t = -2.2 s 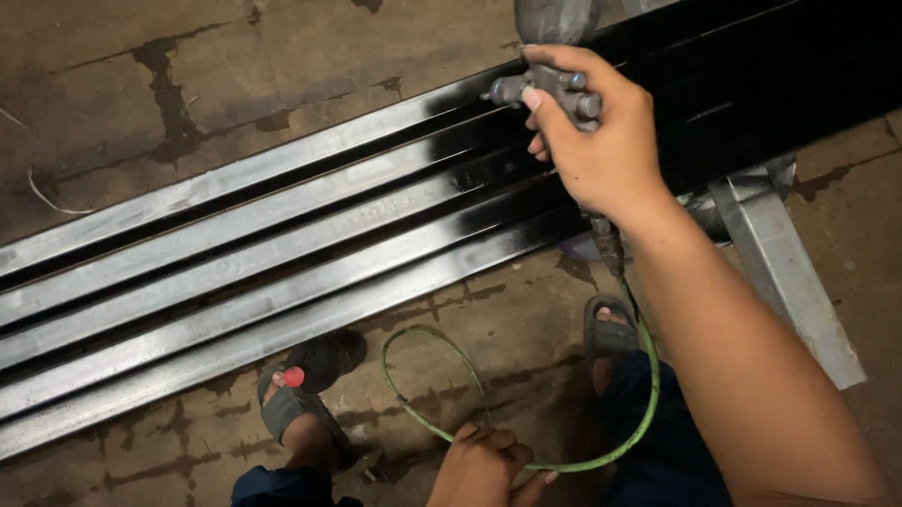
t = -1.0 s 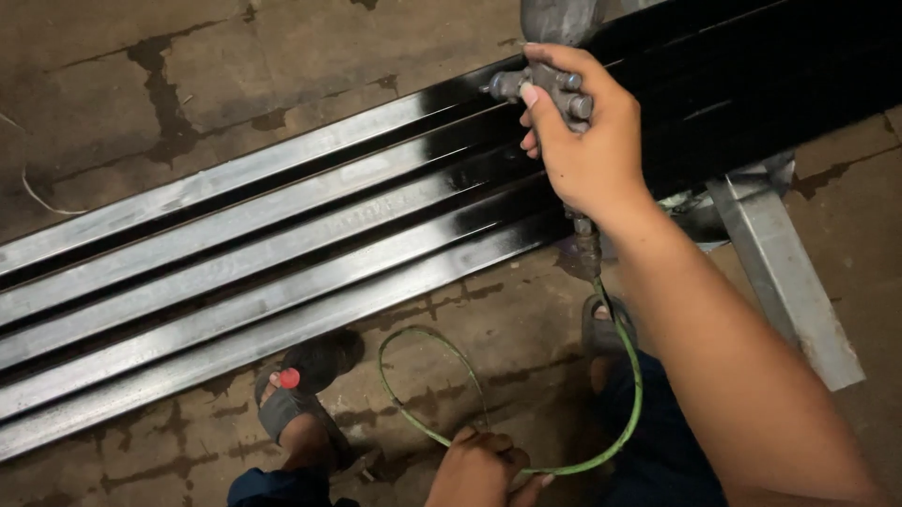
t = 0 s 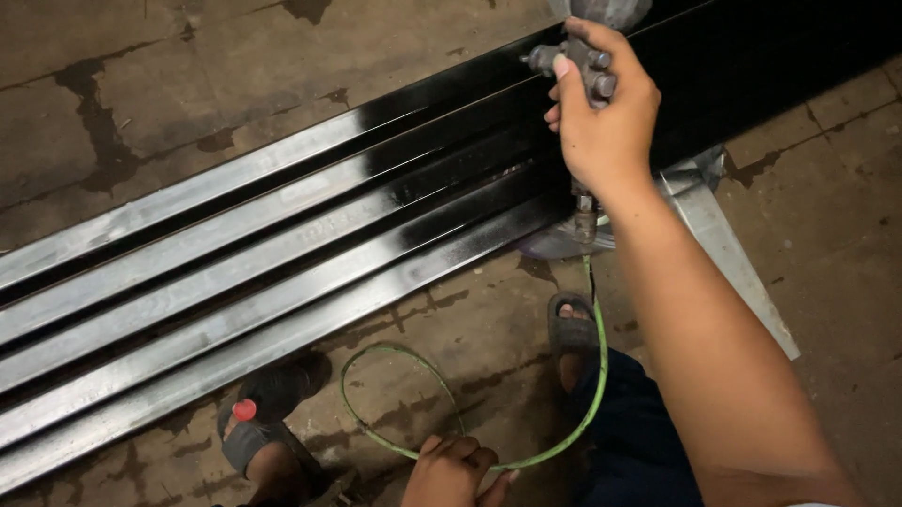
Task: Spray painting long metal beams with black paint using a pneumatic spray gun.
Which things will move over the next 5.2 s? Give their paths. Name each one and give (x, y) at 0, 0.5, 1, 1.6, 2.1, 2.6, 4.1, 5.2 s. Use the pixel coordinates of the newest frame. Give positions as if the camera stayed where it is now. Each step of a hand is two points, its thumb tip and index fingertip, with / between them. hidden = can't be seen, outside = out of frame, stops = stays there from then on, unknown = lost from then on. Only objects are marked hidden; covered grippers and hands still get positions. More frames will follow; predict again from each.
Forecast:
gray metal spray gun with paint cup: (582, 63) (621, 53) (672, 34) outside outside (576, 18) (617, 0) (529, 80)
green air hose: (554, 451) (566, 442) (579, 431) (606, 418) (629, 435) (628, 452) (608, 431) (621, 488)
left hand: (510, 479)/(493, 466) (517, 476)/(505, 459) (521, 475)/(511, 456) (525, 458)/(519, 447) (530, 468)/(519, 447) (531, 476)/(517, 462) (546, 488)/(522, 454) (531, 485)/(496, 502)
right hand: (565, 61)/(567, 25) (607, 49)/(610, 17) (658, 30)/outside outside (616, 4)/outside (548, 26)/outside (596, 8)/(605, 5) (506, 91)/(493, 59)

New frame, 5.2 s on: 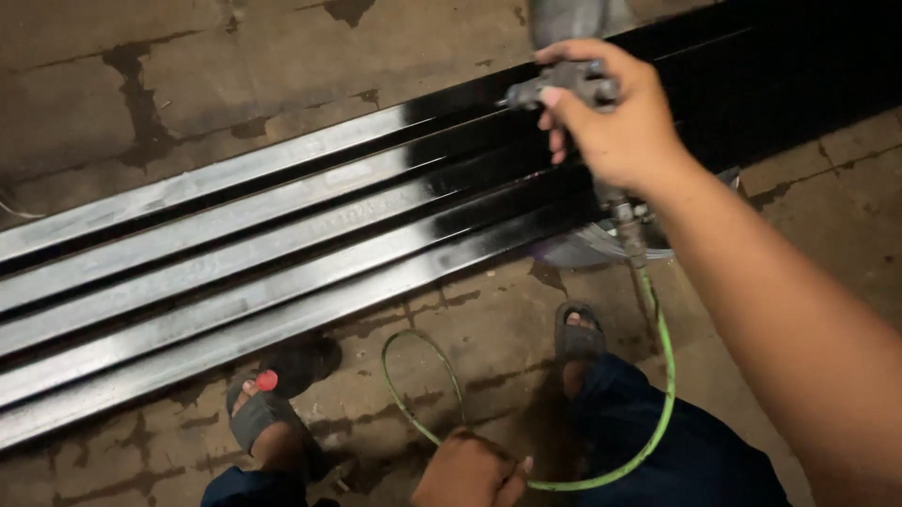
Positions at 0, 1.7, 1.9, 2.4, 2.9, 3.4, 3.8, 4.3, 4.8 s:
gray metal spray gun with paint cup: (569, 85) (479, 188) (472, 196) (474, 178) (452, 132) (386, 159) (317, 183) (231, 208) (178, 232)
green air hose: (626, 468) (362, 463) outside (548, 500) (544, 429) (519, 464) (478, 486) (447, 497) outside
right hand: (548, 93)/(539, 63) (459, 208)/(446, 160) (456, 214)/(443, 174) (444, 187)/(441, 155) (429, 141)/(430, 92) (364, 172)/(355, 124) (299, 198)/(282, 150) (216, 226)/(194, 179) (164, 251)/(136, 207)

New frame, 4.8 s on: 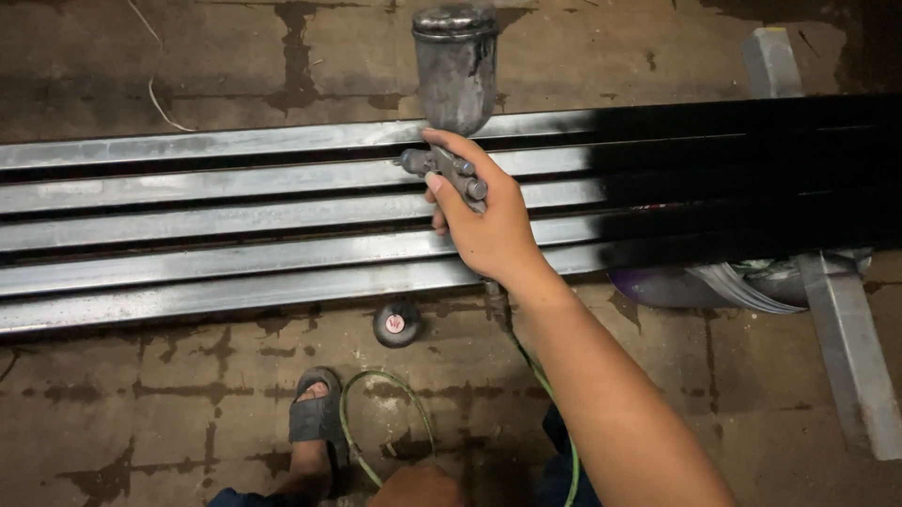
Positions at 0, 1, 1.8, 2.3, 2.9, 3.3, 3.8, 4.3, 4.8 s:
gray metal spray gun with paint cup: (448, 165) (591, 160) (712, 133) (677, 120) (563, 128) (503, 132) (474, 131) (508, 133) (553, 135)
green air hose: (575, 472) (620, 476) (679, 475) (689, 485) (643, 484) (628, 485) (612, 487) (617, 497) (627, 500)
left hand: outside (482, 502)/(464, 501) (509, 491)/(478, 498) (535, 497)/(511, 497) outside outside outside outside outside
right hand: (434, 177)/(422, 136) (571, 167)/(573, 126) (699, 127)/(695, 101) (658, 119)/(655, 84) (542, 128)/(534, 96) (484, 133)/(474, 97) (458, 125)/(446, 100) (491, 131)/(482, 101) (536, 133)/(530, 103)

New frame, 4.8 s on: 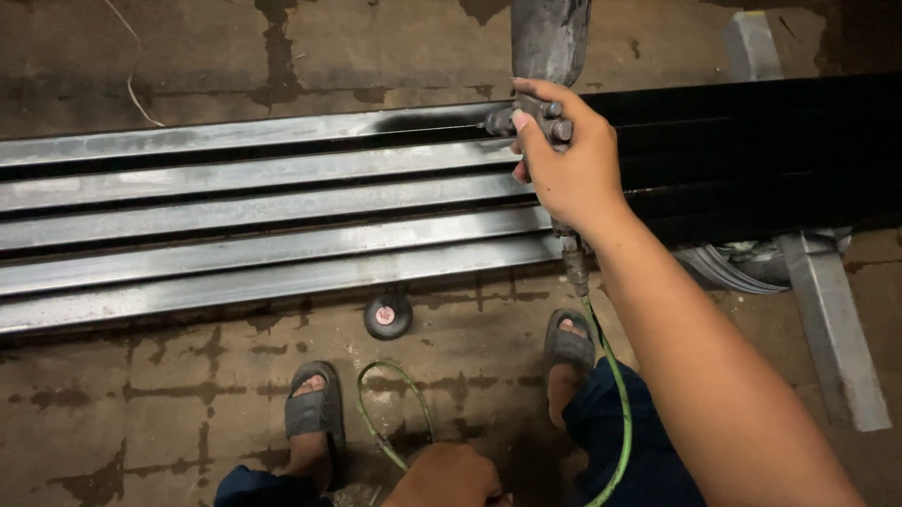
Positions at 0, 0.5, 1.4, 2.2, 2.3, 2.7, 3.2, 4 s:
gray metal spray gun with paint cup: (537, 118) (591, 117) (703, 98) (665, 88) (655, 86) (604, 88) (533, 94) (466, 103)
green air hose: (617, 476) (627, 480) (623, 460) (628, 457) (625, 456) (611, 462) (566, 476) (520, 474)
left hand: outside (517, 505)/(483, 504) (542, 500)/(503, 496) outside/(517, 488) (534, 506)/(517, 482) outside/(507, 488) (509, 506)/(508, 493) (504, 497)/(491, 502)
right hand: (520, 116)/(513, 87) (576, 114)/(571, 87) (686, 90)/(686, 61) (651, 77)/(647, 52) (639, 78)/(634, 51) (586, 81)/(580, 54) (517, 87)/(509, 58) (447, 104)/(435, 68)

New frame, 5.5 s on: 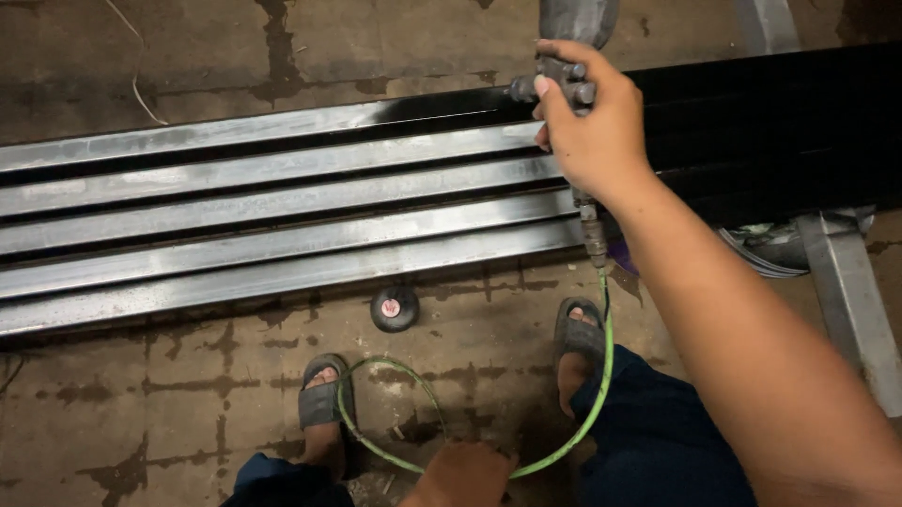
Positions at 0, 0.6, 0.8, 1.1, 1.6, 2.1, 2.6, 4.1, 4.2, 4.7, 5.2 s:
gray metal spray gun with paint cup: (562, 85) (613, 81) (635, 78) (681, 74) (711, 121) (644, 132) (558, 142) (505, 148) (511, 147) (560, 142) (613, 140)
green air hose: (554, 456) (576, 448) (585, 444) (607, 440) (612, 469) (589, 480) (572, 491) (551, 494) (555, 496) (570, 491) (581, 487)
left hand: (500, 493)/(511, 474) (504, 496)/(509, 474) (513, 506)/(513, 468) (514, 502)/(513, 466) (504, 495)/(486, 492) (491, 497)/(478, 494) (492, 494)/(479, 498) (490, 504)/outside (491, 502)/outside (493, 494)/(483, 501) (493, 505)/(494, 504)
right hand: (544, 81)/(538, 48) (598, 76)/(592, 46) (620, 73)/(614, 45) (668, 65)/(667, 36) (699, 108)/(697, 83) (628, 124)/(625, 95) (544, 137)/(534, 105) (487, 145)/(475, 116) (495, 144)/(484, 114) (544, 139)/(534, 107) (599, 134)/(594, 105)

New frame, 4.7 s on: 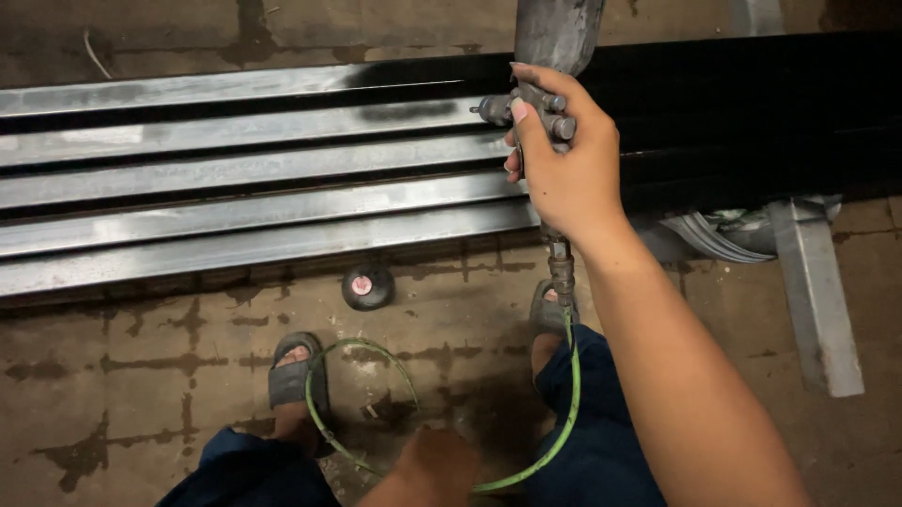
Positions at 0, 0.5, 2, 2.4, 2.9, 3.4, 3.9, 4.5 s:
gray metal spray gun with paint cup: (538, 110) (594, 111) (587, 103) (534, 106) (464, 122) (430, 118) (470, 112) (530, 108)
green air hose: (537, 466) (548, 463) (548, 461) (532, 469) (517, 480) (505, 483) (510, 476) (527, 474)
left hand: (463, 470)/(453, 477) (463, 481)/(464, 479) (467, 487)/(456, 477) (459, 496)/(451, 477) (455, 488)/(440, 492) (454, 491)/(443, 495) stops
right hand: (523, 105)/(512, 71) (580, 104)/(576, 72) (572, 92)/(567, 60) (517, 100)/(510, 67) (443, 118)/(432, 83) (413, 117)/(399, 79) (451, 109)/(442, 74) (513, 103)/(505, 68)

